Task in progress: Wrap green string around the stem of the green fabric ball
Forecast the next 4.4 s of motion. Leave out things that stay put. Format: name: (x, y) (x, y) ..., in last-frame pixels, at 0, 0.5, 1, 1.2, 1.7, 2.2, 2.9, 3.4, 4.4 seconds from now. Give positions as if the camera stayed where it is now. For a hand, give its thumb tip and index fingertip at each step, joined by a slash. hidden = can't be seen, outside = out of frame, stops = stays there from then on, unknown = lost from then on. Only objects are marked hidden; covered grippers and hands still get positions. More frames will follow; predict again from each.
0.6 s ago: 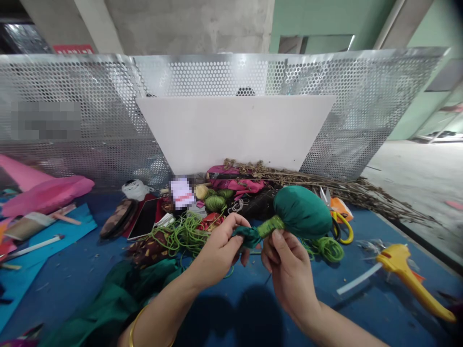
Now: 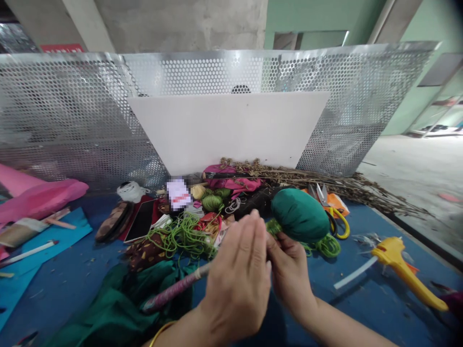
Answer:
green fabric ball on a pink stick: (298, 215) (302, 220) (301, 221) (300, 219) (292, 207) (286, 207) (305, 221) (275, 255) (272, 256)
green string: (273, 227) (270, 234) (269, 234) (268, 232) (262, 225) (258, 224) (271, 244) (280, 251) (275, 248)
left hand: (255, 261)/(261, 224) (258, 248)/(256, 228) (258, 246)/(248, 265) (258, 245)/(244, 260) (249, 237)/(245, 252) (242, 236)/(240, 245) (251, 256)/(252, 256) (256, 259)/(261, 255) (260, 261)/(268, 253)
right hand: (260, 235)/(267, 248) (262, 239)/(263, 246) (262, 236)/(264, 251) (262, 235)/(263, 248) (271, 227)/(270, 246) (255, 269)/(251, 287) (280, 236)/(272, 246) (277, 233)/(271, 244) (273, 233)/(264, 242)

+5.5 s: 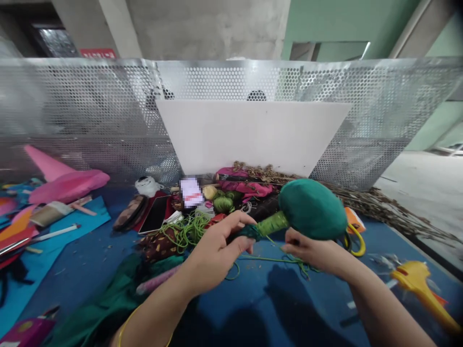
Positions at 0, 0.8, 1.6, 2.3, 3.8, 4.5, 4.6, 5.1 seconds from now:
green fabric ball on a pink stick: (310, 209) (267, 183) (276, 189) (286, 200) (315, 222) (286, 203) (281, 211) (287, 203)
green string: (273, 226) (244, 204) (254, 209) (261, 217) (276, 252) (271, 220) (261, 214) (254, 217)
left hand: (250, 238)/(256, 230) (239, 215)/(234, 213) (248, 223)/(242, 225) (241, 231)/(247, 223) (258, 244)/(269, 232) (243, 231)/(254, 222) (233, 227)/(244, 217) (238, 232)/(241, 219)
right hand: (284, 240)/(290, 245) (265, 240)/(258, 254) (271, 231)/(266, 261) (275, 229)/(269, 245) (271, 214)/(271, 234) (285, 210)/(288, 233) (301, 202)/(304, 221) (266, 218)/(259, 208)

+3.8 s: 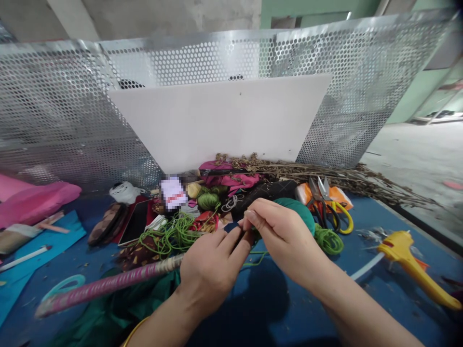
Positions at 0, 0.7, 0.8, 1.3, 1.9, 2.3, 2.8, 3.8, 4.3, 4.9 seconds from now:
green fabric ball on a pink stick: (298, 212) (267, 195) (262, 204) (266, 195) (255, 184) (272, 190) (266, 190) (294, 206) (301, 220) (297, 217)
green string: (255, 254) (247, 219) (237, 212) (234, 215) (220, 209) (236, 213) (234, 212) (248, 235) (253, 253) (252, 252)
left hand: (239, 245)/(251, 229) (222, 233)/(234, 220) (210, 229)/(223, 216) (214, 236)/(219, 219) (216, 231)/(219, 216) (226, 230)/(230, 221) (226, 227)/(229, 222) (232, 243)/(238, 238) (237, 244)/(246, 238) (238, 243)/(245, 236)
right hand: (248, 211)/(250, 233) (261, 207)/(266, 232) (278, 194)/(284, 215) (246, 215)/(239, 204) (226, 265)/(222, 279) (245, 237)/(243, 268) (238, 244)/(235, 276) (246, 218)/(240, 236) (245, 220)/(239, 235) (241, 219)/(237, 234)

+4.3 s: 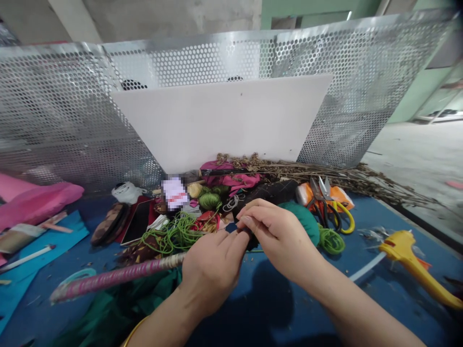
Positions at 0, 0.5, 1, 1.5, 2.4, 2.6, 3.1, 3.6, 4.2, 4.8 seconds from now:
green fabric ball on a pink stick: (302, 219) (298, 216) (279, 214) (274, 188) (263, 184) (263, 185) (269, 187) stops
green string: (255, 252) (254, 251) (249, 220) (237, 216) (232, 212) (233, 212) (244, 210) (240, 215) (243, 212) (244, 211)
left hand: (239, 243)/(247, 237) (240, 242)/(247, 235) (224, 236)/(234, 227) (223, 238)/(221, 226) (230, 231)/(223, 224) (228, 230)/(222, 222) (233, 226)/(228, 224) (229, 227)/(224, 229) (231, 234)/(232, 206) (232, 228)/(233, 246)
right hand: (247, 219)/(241, 234) (243, 218)/(239, 233) (297, 178)/(302, 197) (249, 206)/(246, 201) (249, 230)/(249, 261) (251, 227)/(251, 258) (240, 214)/(245, 217) (236, 219)/(241, 225) (237, 217)/(241, 218) (240, 214)/(245, 222)

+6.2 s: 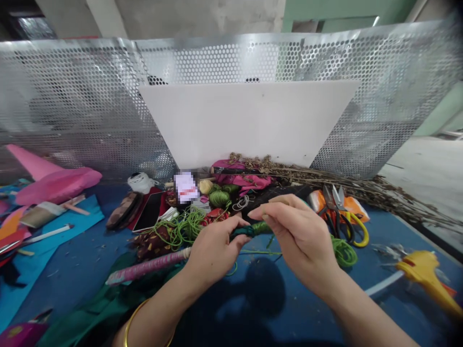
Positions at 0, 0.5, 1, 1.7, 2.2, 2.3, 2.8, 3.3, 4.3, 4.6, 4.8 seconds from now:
green fabric ball on a pink stick: (259, 228) (305, 210) (318, 224) (327, 235) (286, 194) (281, 190) (254, 166) (272, 173) (273, 172) (269, 172) (273, 174)
green string: (262, 227) (267, 231) (270, 237) (275, 234) (261, 210) (252, 208) (229, 194) (243, 201) (247, 199) (243, 200) (243, 201)
left hand: (246, 236)/(251, 230) (248, 241)/(251, 233) (249, 244)/(252, 238) (251, 245)/(256, 236) (242, 225)/(243, 220) (238, 222)/(240, 214) (222, 220)/(222, 203) (237, 227)/(234, 207) (228, 223)/(235, 204) (235, 215)/(231, 205) (234, 217)/(233, 203)
right hand: (268, 216)/(255, 225) (263, 211)/(249, 221) (263, 208)/(253, 219) (269, 203)/(261, 214) (282, 231)/(266, 243) (269, 264)/(253, 283) (240, 284)/(234, 300) (261, 226)/(251, 213) (244, 234)/(225, 223) (239, 243)/(221, 237) (254, 241)/(241, 236)

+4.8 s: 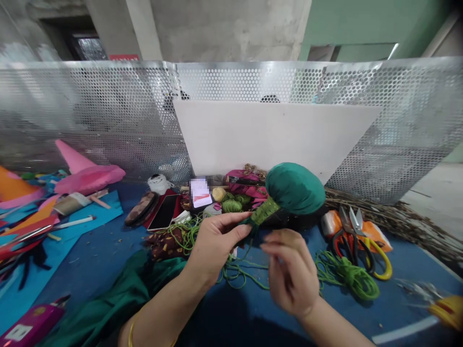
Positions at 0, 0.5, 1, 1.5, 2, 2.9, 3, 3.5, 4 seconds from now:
green fabric ball on a pink stick: (294, 189) (286, 181) (300, 197) (298, 205) (312, 217) (335, 238) (336, 239) (302, 218) (312, 195)
green string: (264, 212) (259, 207) (271, 216) (272, 217) (281, 263) (287, 264) (288, 264) (283, 226) hidden
left hand: (254, 226)/(252, 213) (249, 220)/(247, 209) (256, 231)/(260, 221) (250, 230)/(256, 220) (257, 242)/(264, 237) (267, 251)/(272, 252) (269, 251)/(275, 252) (254, 238)/(262, 229) (255, 238)/(252, 228)
right hand: (273, 253)/(261, 246) (270, 235)/(266, 252) (289, 233)/(280, 253) (281, 235)/(271, 254) (286, 234)/(280, 252) (282, 232)/(282, 249) (282, 231)/(282, 249) (324, 218)/(328, 244) unknown

